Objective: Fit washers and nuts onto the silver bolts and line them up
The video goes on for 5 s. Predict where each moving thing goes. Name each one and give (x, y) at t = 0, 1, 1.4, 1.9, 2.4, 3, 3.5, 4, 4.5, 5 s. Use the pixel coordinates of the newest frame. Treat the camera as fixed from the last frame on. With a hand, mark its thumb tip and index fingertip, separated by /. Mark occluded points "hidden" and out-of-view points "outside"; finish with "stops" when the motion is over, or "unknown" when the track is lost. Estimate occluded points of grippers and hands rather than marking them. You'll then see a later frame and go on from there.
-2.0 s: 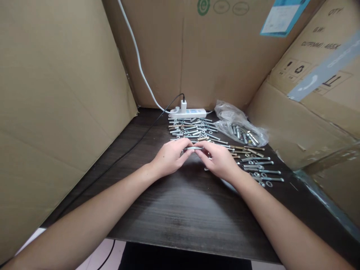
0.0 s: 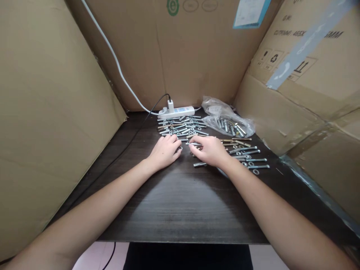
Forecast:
small silver washer: (173, 149) (173, 149) (173, 149) (173, 149) (173, 149) (176, 148) (180, 148) (183, 147) stops
left hand: (181, 150)/(179, 149) (180, 147)/(181, 149) (181, 149)/(183, 150) (181, 151)/(180, 149) (173, 149)/(173, 147) (177, 148)/(176, 149) (180, 148)/(180, 151) (183, 150)/(183, 151) stops
right hand: (191, 146)/(190, 146) (185, 150)/(184, 151) (187, 147)/(184, 149) (186, 148)/(189, 154) (190, 146)/(191, 149) (189, 147)/(190, 150) (186, 150)/(186, 151) (190, 144)/(190, 147) stops

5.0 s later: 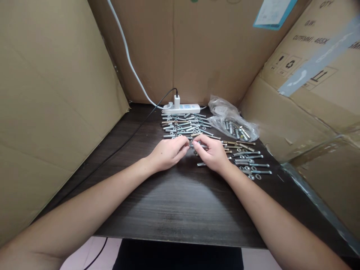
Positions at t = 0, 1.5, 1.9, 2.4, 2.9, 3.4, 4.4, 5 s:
silver hex nut: hidden hidden (188, 146) (188, 145) (193, 140) (192, 140) (189, 138) (188, 138)
left hand: (187, 149)/(186, 150) (180, 147)/(173, 147) (186, 149)/(185, 151) (187, 146)/(186, 149) (195, 140)/(190, 143) (192, 136)/(188, 141) (188, 136)/(186, 143) (188, 137)/(185, 141)
right hand: (195, 145)/(193, 147) (191, 150)/(191, 152) (191, 149)/(191, 148) (192, 147)/(192, 147) (197, 142)/(197, 142) (194, 146)/(192, 141) (190, 142)/(188, 140) (190, 143)/(188, 140)

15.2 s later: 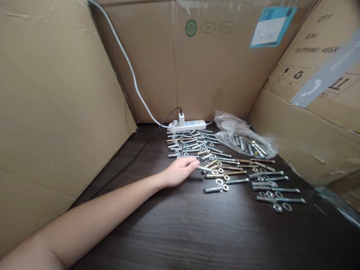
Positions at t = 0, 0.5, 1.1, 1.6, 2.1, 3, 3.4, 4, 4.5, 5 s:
left hand: (200, 163)/(190, 169) (197, 159)/(191, 170) (197, 158)/(202, 170) (199, 159)/(194, 170) (200, 160)/(194, 171) (201, 161)/(196, 172) (199, 166)/(201, 165) (198, 165)/(197, 170) (197, 163)/(193, 175) (196, 164)/(194, 175)

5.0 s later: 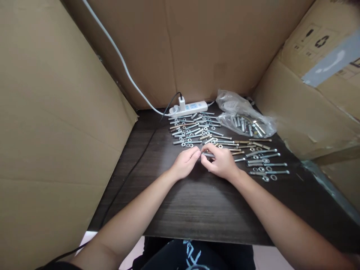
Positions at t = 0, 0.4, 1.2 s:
right hand: (203, 156)/(202, 154) (203, 157)/(202, 154) (201, 269)/(197, 269)

